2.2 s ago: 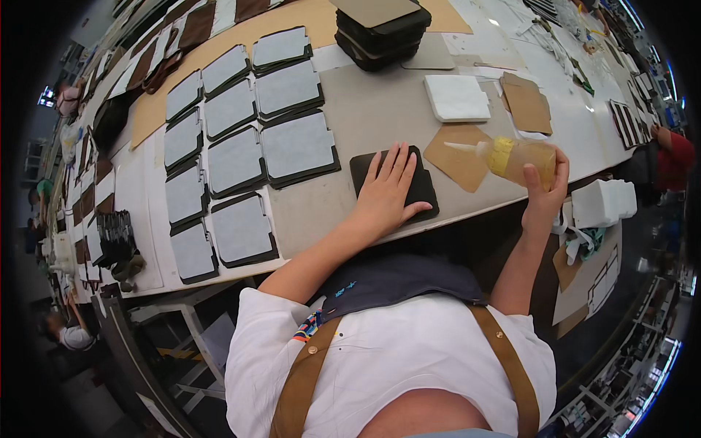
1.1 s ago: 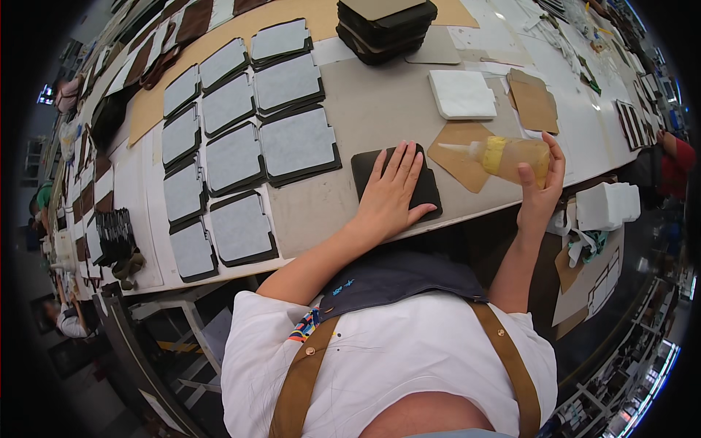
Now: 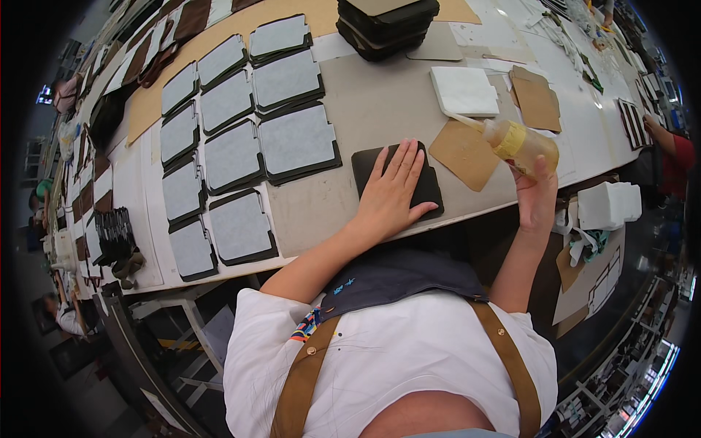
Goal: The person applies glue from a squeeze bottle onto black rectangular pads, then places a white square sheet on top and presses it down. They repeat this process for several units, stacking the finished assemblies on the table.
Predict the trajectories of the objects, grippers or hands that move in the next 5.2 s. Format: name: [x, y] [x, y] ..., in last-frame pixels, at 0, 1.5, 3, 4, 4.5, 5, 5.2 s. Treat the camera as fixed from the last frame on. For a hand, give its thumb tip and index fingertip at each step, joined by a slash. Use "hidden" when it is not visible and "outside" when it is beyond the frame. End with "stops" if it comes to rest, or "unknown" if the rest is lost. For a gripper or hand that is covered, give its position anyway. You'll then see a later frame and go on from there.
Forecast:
yellow glue squeeze bottle: [520, 147] [494, 173] [485, 175] [432, 180] [426, 152] [418, 138] [418, 142]
left hand: [434, 203]/[421, 152] [309, 145]/[337, 152] [308, 146]/[335, 153] [307, 147]/[335, 151] stops
right hand: [547, 155]/[535, 138] [506, 176]/[518, 164] [489, 183]/[515, 166] [425, 195]/[462, 160] [427, 168]/[450, 119] [422, 147]/[430, 99] [425, 150]/[430, 104]

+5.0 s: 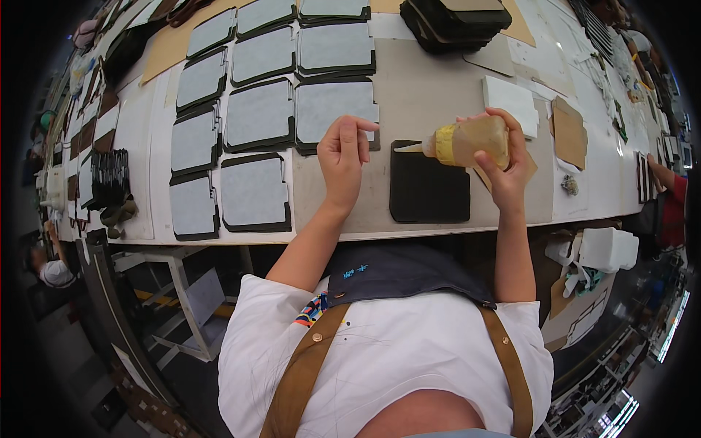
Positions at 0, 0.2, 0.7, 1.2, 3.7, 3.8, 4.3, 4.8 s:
yellow glue squeeze bottle: [469, 143] [467, 147] [463, 184] [549, 152] [551, 188] [550, 191] [555, 221] [518, 273]
right hand: [473, 154]/[489, 109] [474, 157]/[486, 113] [473, 196]/[477, 141] [574, 160]/[556, 129] [545, 209]/[547, 151] [545, 211]/[547, 153] [569, 233]/[557, 193] [507, 272]/[542, 260]

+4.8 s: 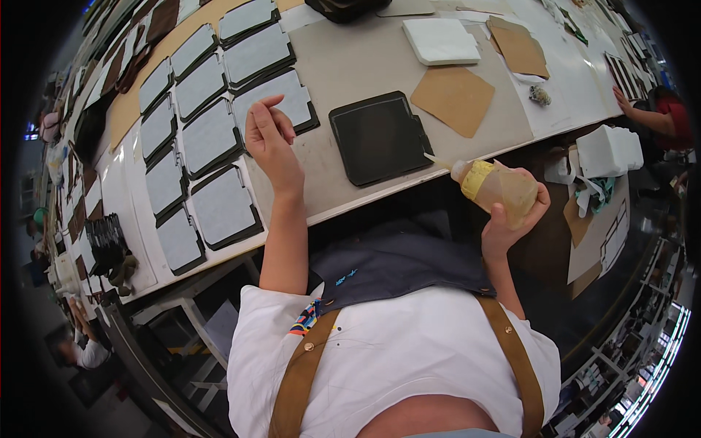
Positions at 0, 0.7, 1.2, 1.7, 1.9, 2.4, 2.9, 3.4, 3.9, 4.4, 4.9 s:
yellow glue squeeze bottle: [495, 189] [465, 199] [421, 206] [527, 120] [519, 115] [523, 121] stops
white square sheet: [441, 39] [441, 39] [441, 39] [441, 39] [441, 39] [441, 39] [440, 37] [439, 38] [485, 10] [378, 79] [383, 132]
left hand: [255, 106]/[284, 99] [257, 106]/[283, 99] [258, 106]/[287, 100] [258, 107]/[285, 99] [259, 107]/[286, 101] [276, 103]/[300, 103] [294, 100]/[316, 102] [297, 101]/[317, 104] [297, 100]/[316, 103] [346, 87]/[367, 71] [349, 126]/[366, 120]
right hand: [495, 202]/[533, 178] [452, 220]/[509, 191] [420, 231]/[468, 180] [551, 134]/[542, 124] [536, 121]/[547, 115] [435, 59]/[435, 56] [423, 60]/[426, 56] [427, 45]/[434, 43] [503, 8]/[497, 8] [380, 136]/[381, 127] [404, 127]/[401, 104]

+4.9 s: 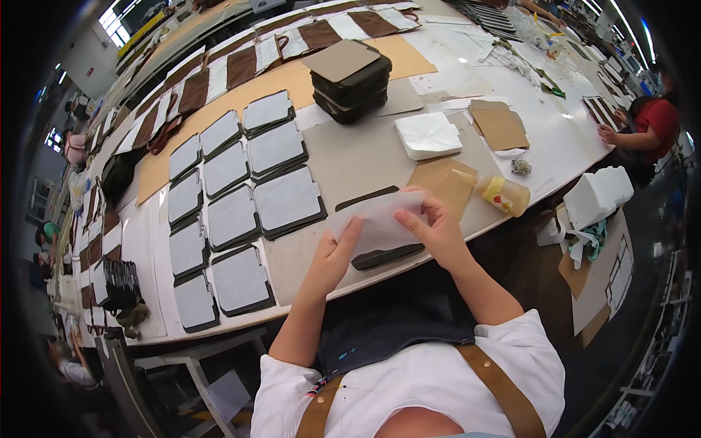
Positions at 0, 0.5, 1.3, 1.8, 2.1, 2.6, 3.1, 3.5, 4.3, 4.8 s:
left hand: [352, 216]/[366, 211] [347, 213]/[367, 215] [363, 245]/[357, 225] [362, 245]/[352, 224] [362, 245]/[353, 225] [361, 245]/[352, 226] [361, 246]/[352, 226] [343, 242]/[341, 231] [368, 249]/[352, 215] [376, 243]/[351, 201]
right hand: [396, 216]/[394, 197] [407, 210]/[405, 203] [403, 214]/[410, 212] [401, 215]/[409, 210] [402, 214]/[407, 202] [406, 212]/[404, 203] [405, 214]/[403, 204] [407, 215]/[404, 203] [405, 218]/[405, 199] [398, 228]/[396, 189]

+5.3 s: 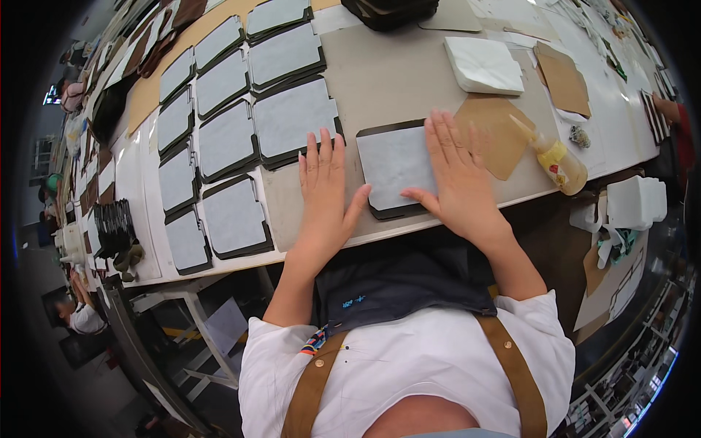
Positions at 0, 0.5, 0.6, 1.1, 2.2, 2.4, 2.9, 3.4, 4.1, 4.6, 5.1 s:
yellow glue squeeze bottle: [560, 165] [560, 165] [560, 165] [560, 165] [560, 165] [560, 165] [560, 165] [560, 165] [590, 157] [531, 155] [523, 155]
black rectangular pad: [402, 168] [402, 168] [402, 168] [402, 168] [408, 164] [327, 156] [194, 245] [188, 243] stops
white square sheet: [402, 166] [402, 166] [402, 166] [402, 166] [409, 164] [327, 156] [193, 245] [186, 244] stops
left hand: [368, 185]/[341, 136] [392, 204]/[382, 151] [388, 208]/[385, 159] [375, 236]/[381, 208] [371, 168]/[357, 153] [293, 169]/[289, 167] [170, 249]/[173, 246] [166, 236]/[160, 230] [334, 185]/[324, 187] [355, 190]/[353, 176] [351, 189]/[350, 177]
right hand: [405, 193]/[432, 124] [404, 217]/[426, 142] [425, 221]/[448, 149] [436, 230]/[432, 205] [429, 126]/[431, 120] [454, 128]/[453, 114] [479, 134]/[480, 121] [585, 155]/[591, 145] [610, 175]/[595, 142] [542, 168]/[571, 134] [534, 165]/[563, 135]

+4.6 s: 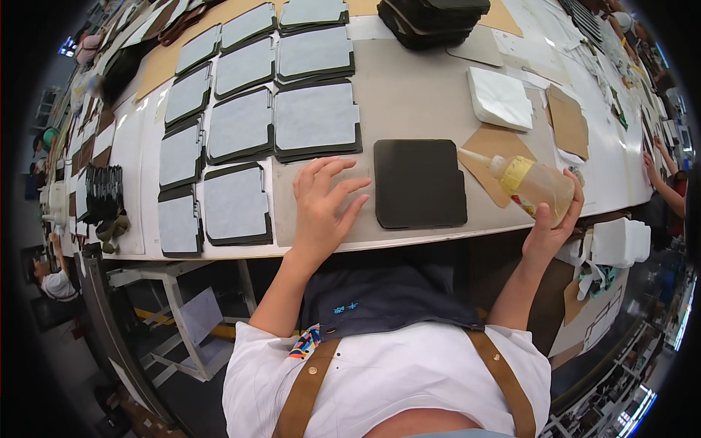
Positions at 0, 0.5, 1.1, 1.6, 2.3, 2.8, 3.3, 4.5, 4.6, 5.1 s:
yellow glue squeeze bottle: [533, 187] [525, 187] [522, 188] [519, 189] [519, 191] [500, 191] [457, 187] [457, 138] [459, 142] [456, 185]
right hand: [541, 200]/[570, 173] [533, 197]/[563, 174] [529, 199]/[561, 177] [529, 200]/[561, 178] [524, 202]/[560, 179] [502, 203]/[544, 176] [454, 206]/[502, 165] [480, 150]/[484, 96] [481, 154]/[482, 99] [494, 195]/[479, 130]

